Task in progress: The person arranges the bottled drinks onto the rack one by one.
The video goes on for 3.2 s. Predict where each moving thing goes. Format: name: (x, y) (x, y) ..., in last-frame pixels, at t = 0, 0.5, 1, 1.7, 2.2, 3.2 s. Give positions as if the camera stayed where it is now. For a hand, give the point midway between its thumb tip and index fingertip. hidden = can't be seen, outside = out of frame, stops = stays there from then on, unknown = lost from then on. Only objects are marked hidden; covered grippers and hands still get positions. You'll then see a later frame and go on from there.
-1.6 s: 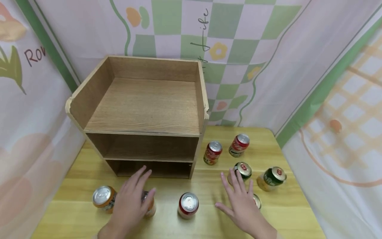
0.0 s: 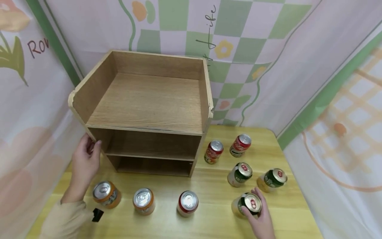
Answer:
green and gold drink can: (246, 204) (245, 204) (243, 204) (238, 186) (253, 164) (264, 119)
right hand: (257, 196) (255, 198) (253, 196) (259, 177) (267, 149) (275, 100)

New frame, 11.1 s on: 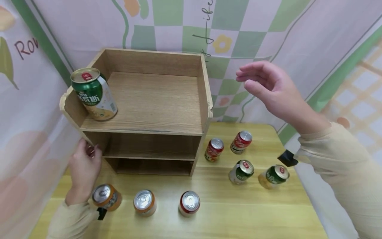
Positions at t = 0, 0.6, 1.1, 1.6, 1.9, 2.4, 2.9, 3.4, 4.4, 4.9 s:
right hand: (248, 78) (272, 116) (288, 135) (297, 154) (294, 160) (288, 167) stops

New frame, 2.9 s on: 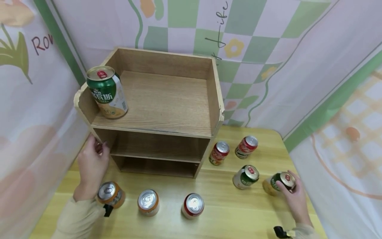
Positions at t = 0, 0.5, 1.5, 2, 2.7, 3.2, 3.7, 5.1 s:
green and gold drink can: (278, 183) (278, 183) (277, 185) (278, 186) (287, 176) (293, 168) (293, 154) (295, 104)
right hand: (291, 176) (291, 176) (290, 176) (291, 176) (299, 165) (304, 155) (305, 141) (308, 84)

